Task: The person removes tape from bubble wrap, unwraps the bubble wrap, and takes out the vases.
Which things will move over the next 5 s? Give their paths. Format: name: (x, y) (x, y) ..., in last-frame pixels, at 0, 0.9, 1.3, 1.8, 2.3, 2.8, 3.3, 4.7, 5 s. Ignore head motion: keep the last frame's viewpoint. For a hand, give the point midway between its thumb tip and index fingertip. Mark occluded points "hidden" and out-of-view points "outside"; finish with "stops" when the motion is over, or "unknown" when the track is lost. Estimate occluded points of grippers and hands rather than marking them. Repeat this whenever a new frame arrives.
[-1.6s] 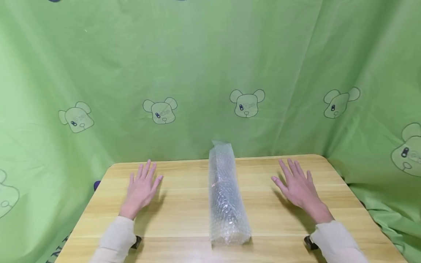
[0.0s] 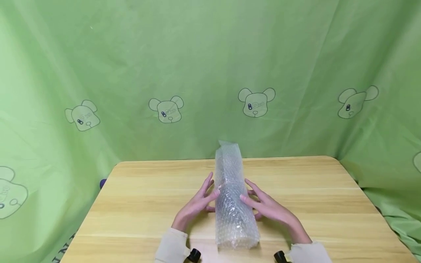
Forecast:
right hand: (254, 186) (248, 190) (249, 191) (250, 177) (232, 180) (227, 186) (227, 187) (234, 184) (242, 179)

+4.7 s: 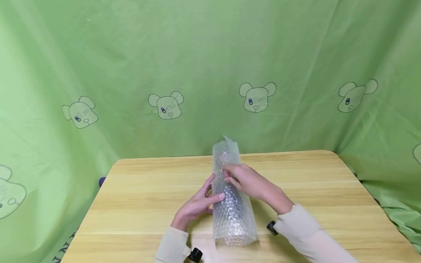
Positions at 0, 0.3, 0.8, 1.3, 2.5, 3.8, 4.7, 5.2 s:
clear bubble wrap sheet: (232, 194) (234, 194) (243, 194) (249, 194) (250, 194) (252, 194) (244, 194) (244, 194)
small piece of clear tape: (226, 175) (236, 173) (259, 176) (275, 184) hidden hidden hidden hidden
left hand: (228, 183) (229, 183) (230, 184) (234, 184) (234, 185) (258, 185) (236, 187) (235, 188)
right hand: (236, 179) (244, 174) (269, 180) (283, 185) (280, 177) (274, 200) stops

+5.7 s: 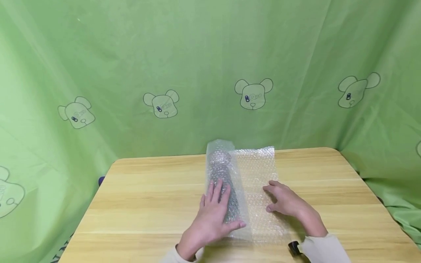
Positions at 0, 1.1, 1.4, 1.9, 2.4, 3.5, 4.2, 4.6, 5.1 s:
clear bubble wrap sheet: (241, 192) (237, 192) (233, 194) (227, 196) (225, 196) (221, 199) (220, 195) stops
left hand: (246, 202) (228, 194) (214, 190) (190, 189) (176, 199) (196, 189) (196, 198) (196, 199) (202, 183)
right hand: (274, 198) (274, 197) (274, 197) (274, 197) (274, 197) (274, 198) (269, 197) (266, 199) (265, 199)

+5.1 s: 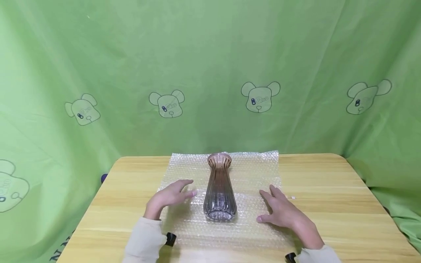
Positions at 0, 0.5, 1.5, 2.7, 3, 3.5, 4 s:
ribbed tinted glass vase: (220, 189) (220, 189) (220, 187) (216, 151) (220, 142) (224, 143) (224, 144)
left hand: (204, 185) (224, 170) (230, 172) (224, 139) (229, 133) (233, 135) (234, 137)
right hand: (268, 204) (268, 203) (267, 206) (273, 223) (275, 228) (277, 233) (278, 234)

